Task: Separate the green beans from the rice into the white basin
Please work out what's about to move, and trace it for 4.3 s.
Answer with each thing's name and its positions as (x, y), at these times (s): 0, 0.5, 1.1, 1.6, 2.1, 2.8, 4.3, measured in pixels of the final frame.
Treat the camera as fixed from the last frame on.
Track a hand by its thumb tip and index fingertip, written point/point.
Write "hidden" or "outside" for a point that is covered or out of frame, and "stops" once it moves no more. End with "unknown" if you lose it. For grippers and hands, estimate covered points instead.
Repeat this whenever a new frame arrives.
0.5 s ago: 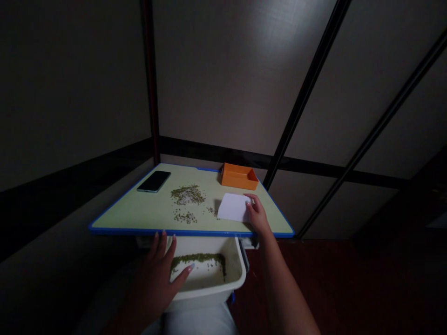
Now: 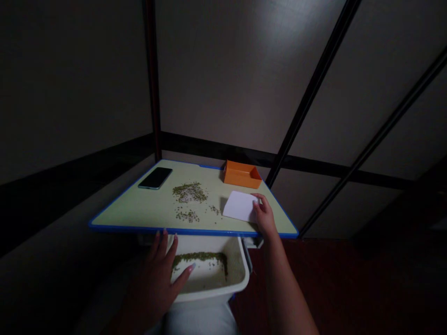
white paper card: (240, 207) (236, 208) (230, 210) (228, 215) (240, 204) (223, 228) (215, 216)

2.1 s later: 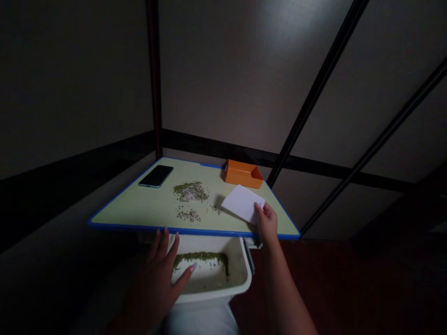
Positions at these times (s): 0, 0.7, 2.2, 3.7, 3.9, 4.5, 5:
white paper card: (242, 204) (226, 228) (217, 215) (228, 217) (227, 216) (231, 217) (233, 217)
right hand: (257, 203)/(255, 204) (241, 243)/(227, 231) (234, 232)/(220, 216) (243, 230)/(230, 218) (241, 231)/(229, 218) (244, 229)/(234, 218) (244, 228)/(235, 220)

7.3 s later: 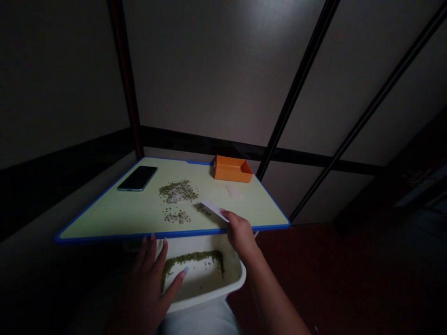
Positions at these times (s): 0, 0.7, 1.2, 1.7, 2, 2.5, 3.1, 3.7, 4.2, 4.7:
white paper card: (214, 209) (216, 212) (210, 210) (225, 196) (224, 195) (224, 191) (228, 196) (227, 202) stops
right hand: (230, 226)/(218, 212) (230, 225)/(219, 213) (226, 224)/(214, 211) (234, 212)/(225, 198) (234, 212)/(225, 199) (231, 204)/(223, 192) (240, 195)/(238, 195) (238, 197)/(239, 198) stops

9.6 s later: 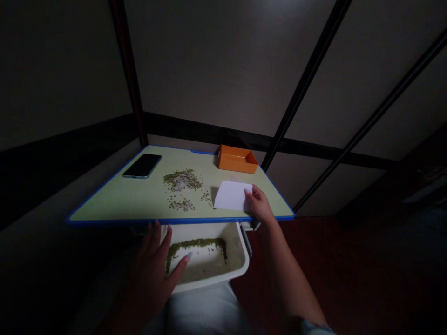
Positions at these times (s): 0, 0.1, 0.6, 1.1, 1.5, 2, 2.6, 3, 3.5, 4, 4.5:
white paper card: (233, 195) (233, 195) (231, 197) (227, 197) (224, 199) (223, 200) (220, 201) (221, 202) (222, 201) (239, 187) (239, 207)
right hand: (244, 190)/(244, 192) (244, 190)/(244, 192) (242, 191)/(243, 193) (238, 192)/(238, 194) (235, 193)/(235, 195) (233, 194)/(232, 194) (230, 194)/(229, 193) (232, 195)/(230, 194) (233, 195)/(231, 195) (251, 188)/(248, 186) (253, 211)/(252, 215)

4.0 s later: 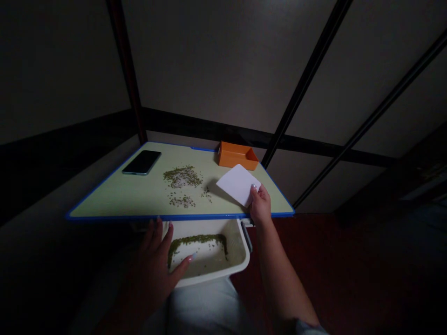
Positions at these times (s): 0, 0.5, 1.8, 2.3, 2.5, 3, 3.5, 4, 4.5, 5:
white paper card: (239, 184) (239, 204) (226, 213) (213, 217) (215, 218) (217, 213) (228, 214) (226, 211) (214, 212) (217, 210)
right hand: (251, 185)/(248, 183) (253, 208)/(252, 212) (241, 222)/(231, 219) (234, 231)/(218, 220) (236, 232)/(220, 220) (236, 226)/(222, 217) (243, 228)/(229, 217) (241, 223)/(228, 215) (234, 226)/(219, 215) (236, 225)/(223, 214)

